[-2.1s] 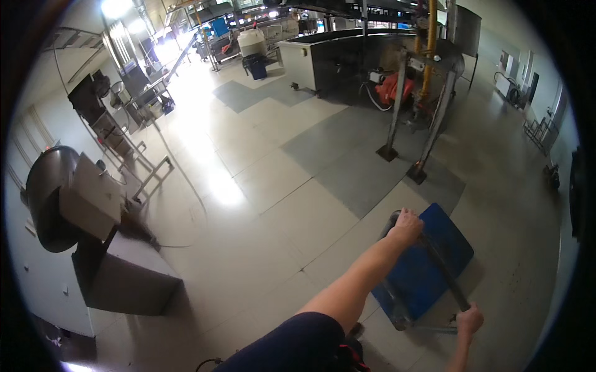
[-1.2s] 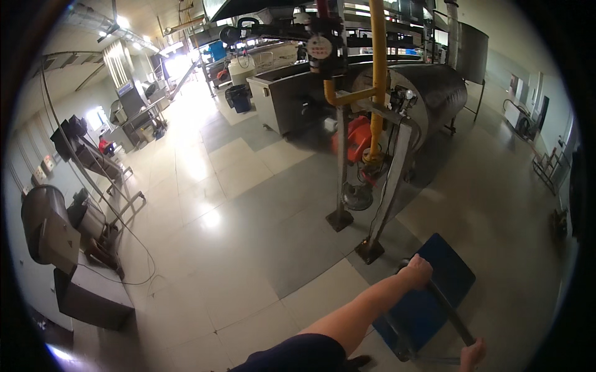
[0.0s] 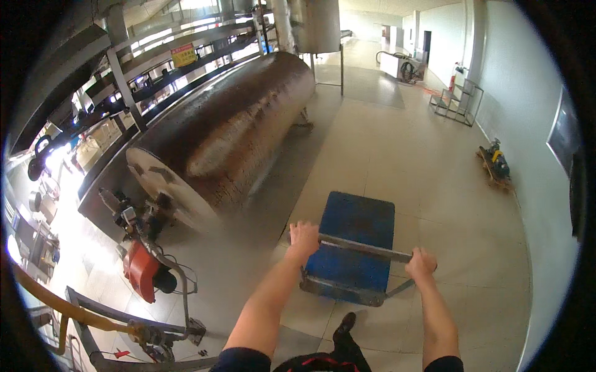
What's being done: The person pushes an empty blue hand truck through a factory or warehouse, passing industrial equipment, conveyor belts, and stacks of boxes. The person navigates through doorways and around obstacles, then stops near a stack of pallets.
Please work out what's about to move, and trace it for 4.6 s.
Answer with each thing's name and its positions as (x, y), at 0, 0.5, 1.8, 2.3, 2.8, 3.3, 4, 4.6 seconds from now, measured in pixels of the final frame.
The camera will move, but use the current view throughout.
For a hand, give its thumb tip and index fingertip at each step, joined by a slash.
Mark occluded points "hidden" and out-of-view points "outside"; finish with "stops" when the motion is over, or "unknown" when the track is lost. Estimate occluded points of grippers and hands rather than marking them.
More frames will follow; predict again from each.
blue platform hand truck: (352, 246) (367, 165) (363, 88) (363, 78) (361, 69) (362, 65) (362, 59) (359, 56)
left hand: (313, 240)/(314, 232) (334, 162)/(333, 155) (344, 89)/(343, 82) (347, 79)/(346, 73) (350, 70)/(349, 66) (354, 64)/(353, 62) (357, 58)/(357, 59) (354, 54)/(353, 54)
right hand: (414, 262)/(415, 256) (407, 174)/(408, 173) (382, 90)/(382, 89) (379, 80)/(379, 79) (377, 70)/(376, 70) (378, 66)/(378, 65) (378, 60)/(377, 60) (372, 56)/(372, 56)

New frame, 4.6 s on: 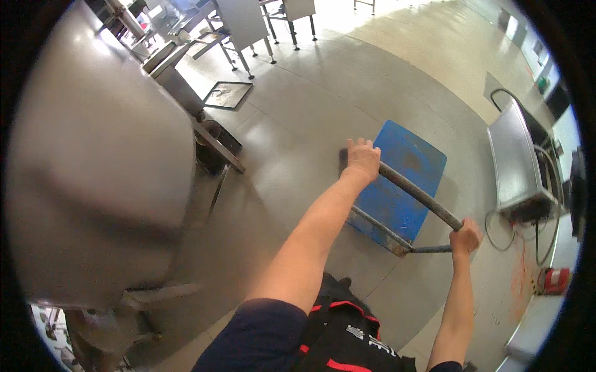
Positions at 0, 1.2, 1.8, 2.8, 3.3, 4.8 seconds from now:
blue platform hand truck: (398, 186) (432, 54) (431, 33) (438, 22) (441, 14) (437, 1)
left hand: (371, 164)/(372, 155) (413, 45)/(416, 43) (416, 25)/(417, 24) (431, 18)/(431, 17) (432, 9)/(433, 9) (437, 0)/(437, 1)
right hand: (462, 227)/(463, 225) (467, 75)/(466, 72) (459, 49)/(458, 47) (461, 33)/(461, 32) (459, 24)/(459, 23) (445, 4)/(444, 3)

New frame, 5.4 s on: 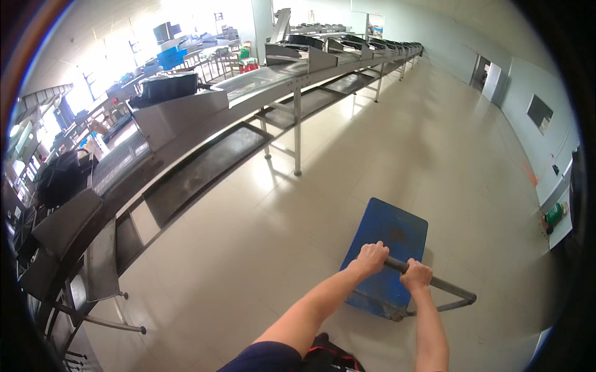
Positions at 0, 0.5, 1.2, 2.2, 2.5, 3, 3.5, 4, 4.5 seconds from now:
blue platform hand truck: (386, 257) (391, 184) (398, 134) (409, 96) (412, 89) (414, 82) (418, 77) (417, 72) (419, 70)
left hand: (380, 259)/(381, 256) (405, 187)/(406, 185) (402, 123)/(402, 122) (406, 91)/(406, 92) (407, 85)/(407, 85) (411, 79)/(411, 80) (411, 73)/(411, 73) (413, 70)/(413, 70) (414, 66)/(414, 66)
right hand: (406, 271)/(410, 268) (443, 208)/(445, 204) (430, 144)/(434, 146) (431, 103)/(431, 102) (429, 94)/(429, 93) (430, 88)/(431, 87) (427, 80)/(427, 79) (428, 76)/(428, 75) (427, 72)/(428, 71)

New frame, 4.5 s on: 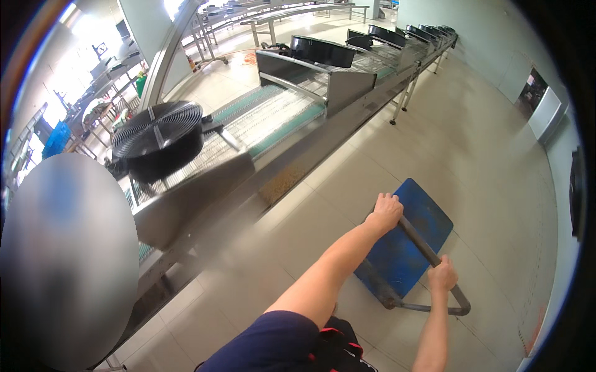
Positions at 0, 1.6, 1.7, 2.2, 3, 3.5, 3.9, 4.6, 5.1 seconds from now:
blue platform hand truck: (405, 242) (459, 118) (462, 114) (468, 100) (474, 83) (477, 78) (478, 75) stops
left hand: (392, 215)/(393, 212) (465, 111)/(464, 110) (470, 108)/(469, 107) (470, 93)/(469, 92) (470, 77)/(470, 77) (471, 72)/(471, 72) (474, 70)/(474, 70) (475, 66)/(475, 66) (479, 67)/(479, 66)
right hand: (437, 266)/(441, 261) (489, 130)/(489, 129) (492, 128)/(492, 126) (490, 109)/(490, 109) (486, 90)/(486, 90) (486, 84)/(486, 83) (487, 80)/(487, 79) (486, 75)/(487, 74) (489, 74)/(489, 74)

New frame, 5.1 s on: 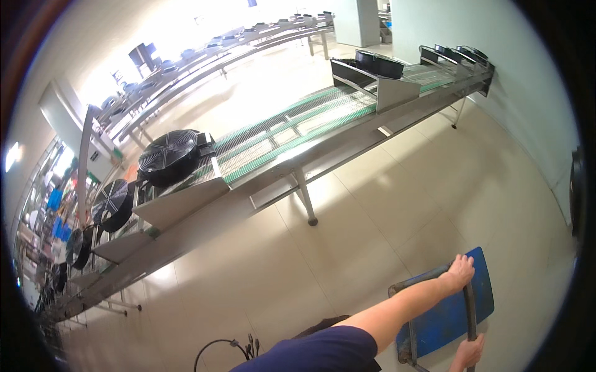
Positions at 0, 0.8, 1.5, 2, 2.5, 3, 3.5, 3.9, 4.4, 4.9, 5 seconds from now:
blue platform hand truck: (446, 308) (524, 239) (544, 205) (556, 197) (567, 192) (568, 195) (571, 195) (569, 213) stops
left hand: (463, 278)/(466, 271) (526, 216)/(531, 204) (548, 190)/(549, 183) (556, 182)/(557, 177) (563, 180)/(564, 179) (568, 184)/(568, 178) unknown
right hand: (473, 336)/(479, 335) (540, 257)/(541, 257) (558, 221)/(559, 221) (564, 209)/(566, 207) (570, 208)/(571, 206) unknown

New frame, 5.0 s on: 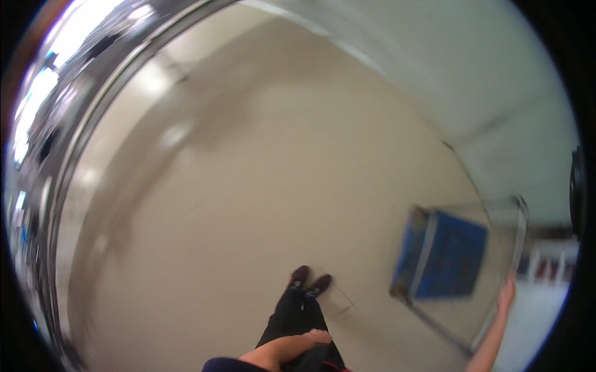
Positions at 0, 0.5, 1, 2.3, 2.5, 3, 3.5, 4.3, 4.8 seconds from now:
blue platform hand truck: (443, 257) (449, 269) (462, 270) (504, 277) (507, 286) (517, 290) (522, 297) (533, 282) (542, 257)
left hand: (324, 345)/(324, 344) (313, 301)/(315, 298) (344, 278)/(345, 272) (504, 225)/(508, 227) (509, 236)/(511, 237) (507, 278)/(509, 280) (511, 290)/(514, 289) (525, 280)/(526, 279) (537, 251)/(537, 250)
right hand: (506, 274)/(505, 269) (502, 256)/(494, 267) (499, 248)/(494, 251) (498, 278)/(498, 276) (501, 284)/(502, 283) (493, 319)/(496, 318) (503, 321)/(506, 319) (521, 303)/(524, 301) (534, 276)/(536, 275)

